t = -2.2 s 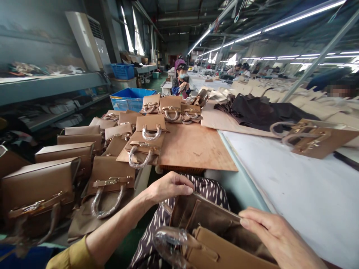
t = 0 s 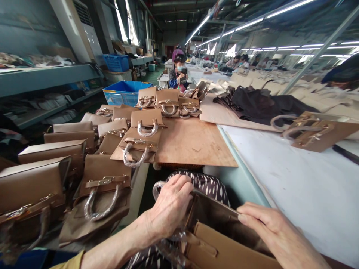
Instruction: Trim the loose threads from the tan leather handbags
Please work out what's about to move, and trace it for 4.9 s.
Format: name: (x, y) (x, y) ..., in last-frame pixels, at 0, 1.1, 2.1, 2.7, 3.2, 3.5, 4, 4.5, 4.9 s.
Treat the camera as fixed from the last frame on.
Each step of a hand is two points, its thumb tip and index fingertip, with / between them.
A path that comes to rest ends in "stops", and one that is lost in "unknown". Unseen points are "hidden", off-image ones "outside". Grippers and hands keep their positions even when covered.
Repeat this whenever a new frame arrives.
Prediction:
left hand: (188, 194)/(193, 196) (191, 209)/(194, 209) (189, 198)/(191, 211) (191, 202)/(201, 207) (189, 201)/(200, 203) (191, 202)/(193, 208) (195, 198)/(196, 204) (199, 194)/(195, 197) (197, 192)/(192, 193)
right hand: (240, 217)/(244, 230) (234, 209)/(244, 225) stops

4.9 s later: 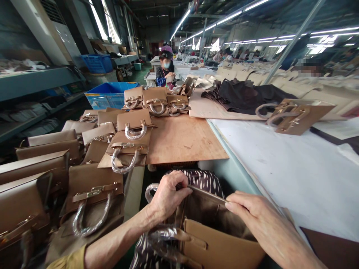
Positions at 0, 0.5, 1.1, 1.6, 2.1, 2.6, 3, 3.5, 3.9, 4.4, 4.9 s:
tan leather handbag with wrapped handles: (213, 233) (215, 232) (213, 234) (216, 239) (212, 236) (211, 238) (213, 238) (210, 242) (211, 240) (212, 243) (222, 254)
left hand: (189, 190)/(184, 192) (189, 193)/(193, 193) (191, 199)/(194, 200) (192, 204)/(194, 204) (182, 210)/(184, 198) (184, 203)/(184, 204) (185, 203)/(187, 207) (183, 207)/(183, 208) (175, 212)/(179, 208) (184, 205)/(185, 218) (191, 211)/(188, 223)
right hand: (227, 202)/(236, 219) (226, 201)/(233, 217) (206, 196)/(215, 204) (204, 198)/(216, 208) (196, 199)/(211, 211) (196, 200)/(211, 213) (193, 202)/(200, 216) (188, 203)/(200, 218) (188, 202)/(203, 217) (190, 204)/(195, 221) (217, 209)/(228, 223)

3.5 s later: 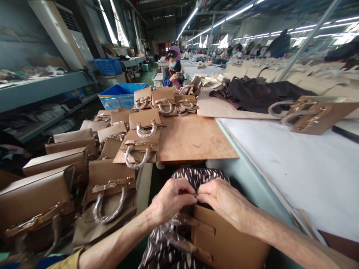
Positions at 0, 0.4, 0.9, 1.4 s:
tan leather handbag with wrapped handles: (223, 233) (223, 232) (224, 235) (234, 245)
left hand: (195, 200)/(195, 202) (187, 204)/(191, 202) (195, 199)/(197, 211) (202, 205)/(200, 215)
right hand: (200, 196)/(211, 211) (200, 196)/(215, 210) (201, 198)/(207, 214) (228, 204)/(240, 217)

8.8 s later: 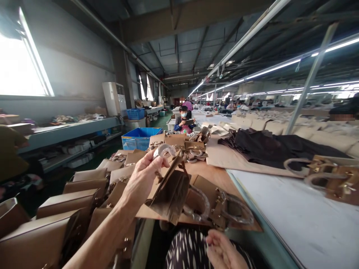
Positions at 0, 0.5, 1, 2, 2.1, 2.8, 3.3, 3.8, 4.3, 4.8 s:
tan leather handbag with gold clasp: (169, 188) (195, 252) outside outside outside outside outside outside stops

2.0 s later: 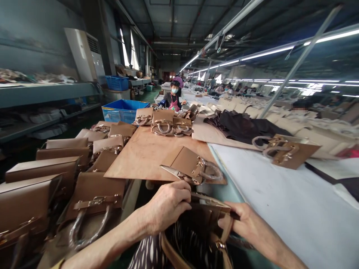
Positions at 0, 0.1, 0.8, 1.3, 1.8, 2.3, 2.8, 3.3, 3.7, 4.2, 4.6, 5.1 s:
left hand: (191, 206)/(189, 211) (190, 211)/(190, 219) (192, 211)/(204, 212) (196, 208)/(197, 216) (197, 207)/(195, 217) (195, 202)/(195, 215) (191, 199)/(192, 210) (198, 204)/(197, 210) (196, 199)/(196, 207) (195, 197)/(195, 204) stops
right hand: (224, 222)/(217, 223) (219, 220)/(211, 219) (215, 219)/(211, 220) (221, 216)/(210, 207) (217, 203)/(214, 216) (215, 203)/(210, 209) (215, 204)/(207, 201) (218, 209)/(211, 208) (217, 210)/(213, 207) (218, 205)/(214, 210) (217, 205)/(214, 211) (217, 204)/(215, 213)

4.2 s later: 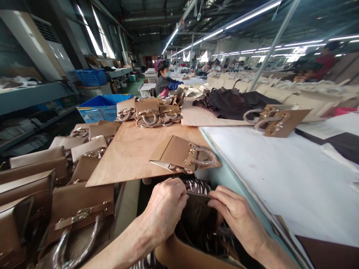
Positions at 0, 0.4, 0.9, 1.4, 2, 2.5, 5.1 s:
tan leather handbag with gold clasp: (194, 233) (193, 232) (194, 233) (193, 233) (182, 232) (178, 245) (184, 239)
left hand: (183, 194)/(184, 204) (183, 193)/(183, 203) (182, 193)/(183, 203) (181, 195)/(182, 205) (156, 219)/(168, 182) (155, 200)/(175, 199) (178, 194)/(180, 198)
right hand: (210, 198)/(207, 204) (210, 197)/(207, 205) (209, 198)/(208, 208) (198, 195)/(193, 201) (193, 200)/(196, 211) (201, 213)/(200, 201) unknown

